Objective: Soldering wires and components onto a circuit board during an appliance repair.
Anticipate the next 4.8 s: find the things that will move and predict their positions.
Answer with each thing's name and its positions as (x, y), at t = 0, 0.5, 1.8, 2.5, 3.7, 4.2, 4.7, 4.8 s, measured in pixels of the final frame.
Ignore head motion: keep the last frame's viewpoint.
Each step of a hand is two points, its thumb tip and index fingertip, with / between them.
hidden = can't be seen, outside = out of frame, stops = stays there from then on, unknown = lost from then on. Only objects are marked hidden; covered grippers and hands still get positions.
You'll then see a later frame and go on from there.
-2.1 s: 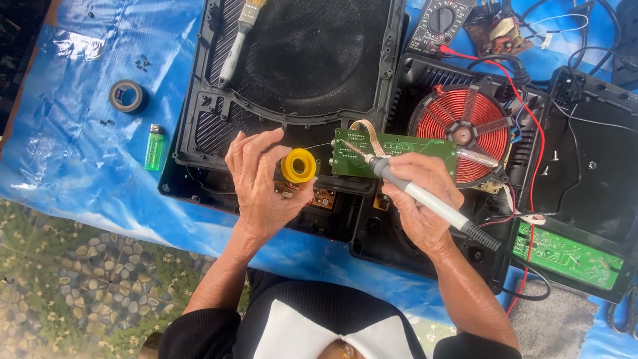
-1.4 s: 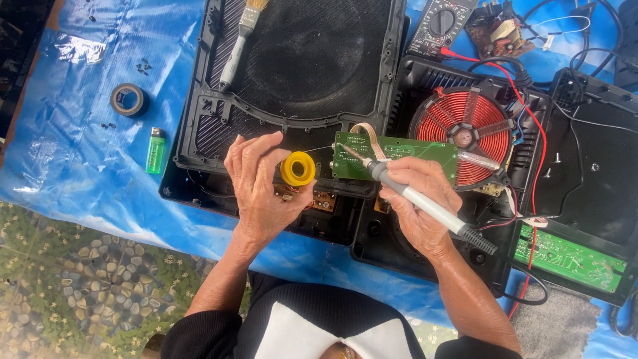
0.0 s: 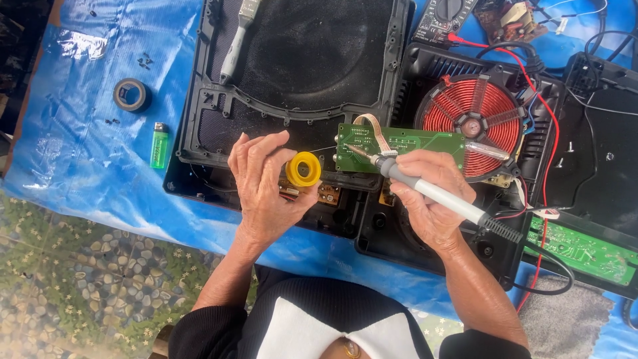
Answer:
yellow solder wire spool: (303, 169) (301, 171) (300, 175) (295, 183) (306, 171) stops
white and gray soldering iron: (431, 189) (434, 190) (434, 190) (436, 191) (439, 186) (444, 185) stops
left hand: (315, 172)/(299, 154) (313, 175)/(297, 157) (312, 180)/(295, 162) (308, 187)/(291, 168) (318, 175)/(302, 158) stops
right hand: (388, 180)/(401, 167) (390, 179)/(403, 165) (389, 178)/(403, 166) (391, 184)/(402, 171) (398, 175)/(409, 162) (402, 173)/(412, 161) stops

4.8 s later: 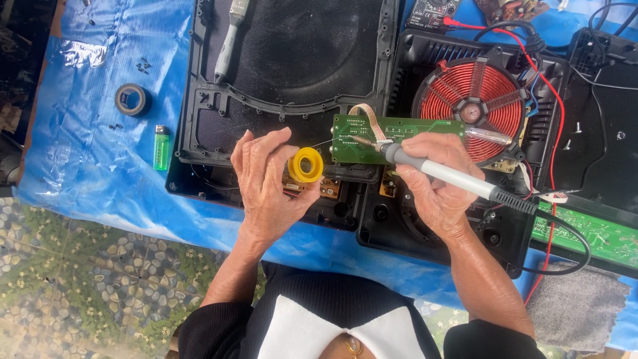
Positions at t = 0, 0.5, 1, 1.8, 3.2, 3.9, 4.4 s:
yellow solder wire spool: (305, 165) (309, 166) (311, 167) (314, 167) (320, 160) (316, 161) (310, 168)
white and gray soldering iron: (439, 171) (442, 171) (444, 170) (451, 169) stops
left hand: (318, 168)/(300, 153) (320, 172)/(304, 153) (323, 170)/(308, 153) (326, 171)/(310, 153) (331, 165)/(317, 147) (327, 165)/(313, 148) (324, 174)/(306, 154)
right hand: (396, 161)/(407, 148) (399, 160)/(412, 147) (402, 161)/(413, 146) (410, 157)/(420, 144) stops

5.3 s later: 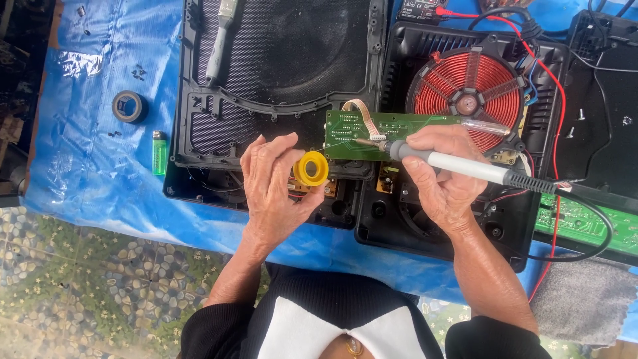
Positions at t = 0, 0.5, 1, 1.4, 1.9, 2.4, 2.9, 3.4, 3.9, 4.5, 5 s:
yellow solder wire spool: (311, 169) (307, 170) (306, 170) (302, 170) (301, 169) (298, 171) (297, 170) (288, 173) (271, 158) (308, 132) (329, 119)
white and gray soldering iron: (449, 162) (445, 164) (445, 164) (441, 164) (439, 164) (437, 165) (433, 167) (456, 159) (477, 156) (468, 152) (494, 162)
left hand: (324, 174)/(307, 155) (320, 174)/(303, 155) (319, 175)/(301, 155) (317, 176)/(298, 155) (315, 174)/(297, 155) (313, 175)/(294, 156) (310, 175)/(292, 156) (301, 179)/(281, 158) (287, 164)/(263, 145) (319, 141)/(303, 117) (342, 141)/(334, 104)
right hand: (406, 151)/(412, 144) (402, 154)/(410, 144) (402, 153)/(410, 144) (397, 157)/(406, 144) (394, 159)/(404, 144) (392, 159)/(401, 144) (389, 162)/(399, 146) (412, 152)/(419, 139) (433, 145)/(436, 133) (423, 138)/(430, 129) (451, 138)/(457, 129)

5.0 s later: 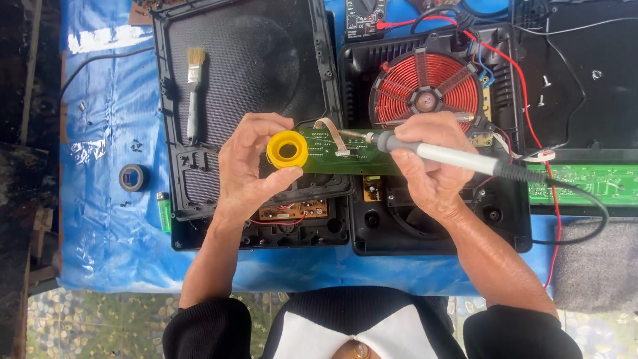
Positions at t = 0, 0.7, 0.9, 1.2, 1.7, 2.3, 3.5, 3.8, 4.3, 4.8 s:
yellow solder wire spool: (287, 151) (306, 161) (307, 162) (302, 166) (302, 175) (301, 195) (270, 176) (282, 176) (287, 171) (283, 182)
white and gray soldering iron: (439, 154) (404, 177) (403, 179) (402, 176) (408, 178) (409, 192) (410, 163) (404, 165) (410, 167) (485, 180)
left hand: (303, 167)/(288, 137) (322, 183)/(306, 146) (323, 186)/(305, 147) (317, 189)/(301, 151) (318, 198)/(302, 160) (309, 210)/(306, 183) (283, 185)/(274, 166) (291, 185)/(286, 165) (296, 183)/(294, 161) (287, 195)/(290, 174)
right hand: (395, 141)/(398, 132) (369, 152)/(366, 148) (369, 154)/(365, 152) (371, 151)/(364, 148) (370, 151)/(370, 159) (366, 159)/(375, 166) (369, 149)/(374, 147) (364, 153)/(369, 150) (366, 157)/(373, 151) (429, 147)/(426, 154)

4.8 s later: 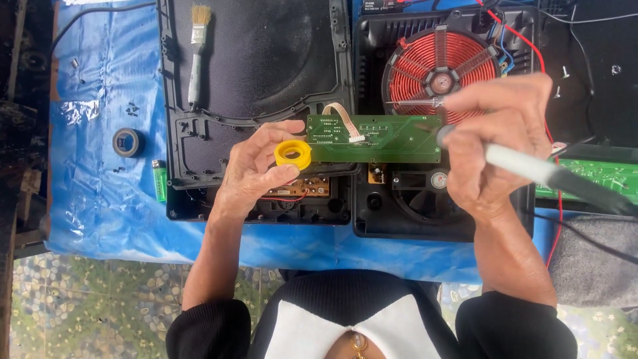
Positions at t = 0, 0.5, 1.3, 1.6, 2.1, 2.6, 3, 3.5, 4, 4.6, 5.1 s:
yellow solder wire spool: (292, 155) (304, 198) (336, 201) (338, 197) (335, 197) (333, 196) (335, 195) (300, 177) (288, 156) (289, 165) (283, 175)
white and gray soldering iron: (513, 162) (365, 109) (358, 104) (357, 104) (351, 98) (354, 104) (381, 83) (500, 110) (441, 152) (415, 195) (369, 218)
left hand: (296, 168)/(300, 146) (313, 216)/(307, 182) (342, 219)/(334, 190) (340, 216)/(331, 184) (336, 214)/(322, 186) (335, 212)/(320, 188) (337, 214)/(325, 187) (312, 191)/(298, 165) (304, 166)/(280, 146) (304, 175)/(286, 153) (306, 188)/(279, 159)
right hand: (458, 123)/(450, 132) (340, 132)/(368, 126) (350, 115)/(357, 109) (361, 121)/(350, 108) (360, 99)/(361, 105) (363, 99)/(359, 105) (358, 94)/(380, 96) (459, 127)/(429, 86) (393, 153)/(400, 137) (364, 189)/(367, 169) (342, 219)/(328, 204)

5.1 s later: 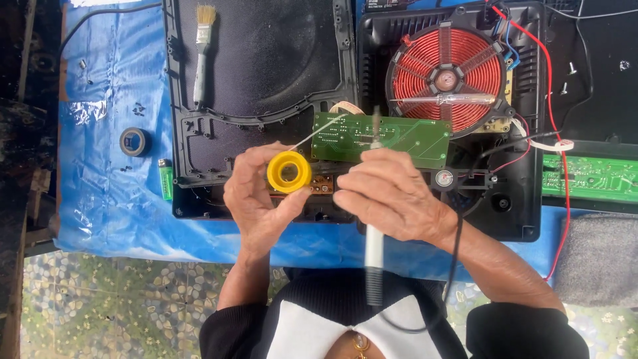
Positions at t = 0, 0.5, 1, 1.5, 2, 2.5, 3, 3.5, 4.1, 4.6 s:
yellow solder wire spool: (288, 172) (312, 181) (293, 188) (294, 196) (294, 199) (271, 183) (283, 171) (293, 165) stops
white and gray soldering iron: (375, 214) (368, 221) (388, 219) (393, 188) (390, 192) (464, 184) (440, 143) (427, 150) (405, 155) (400, 157)
dark green circuit board: (381, 140) (381, 140) (381, 140) (381, 140) (381, 140) (381, 140) (381, 140) (368, 141) (358, 145) (355, 139)
left hand: (312, 184)/(284, 155) (332, 199)/(310, 164) (309, 205)/(289, 169) (306, 211)/(290, 178) (303, 214)/(292, 182) (285, 194)/(268, 171) (299, 179)/(278, 161) (310, 168)/(283, 155) (314, 169)/(287, 154) (315, 170)/(285, 151)
right hand: (348, 215)/(333, 200) (338, 199)/(321, 190) (351, 192)/(340, 181) (353, 157)/(344, 143) (356, 157)/(350, 157) (451, 177)/(427, 119) (382, 143)/(388, 123) (369, 141)/(393, 122) (359, 150)/(375, 133) (354, 151)/(368, 134)

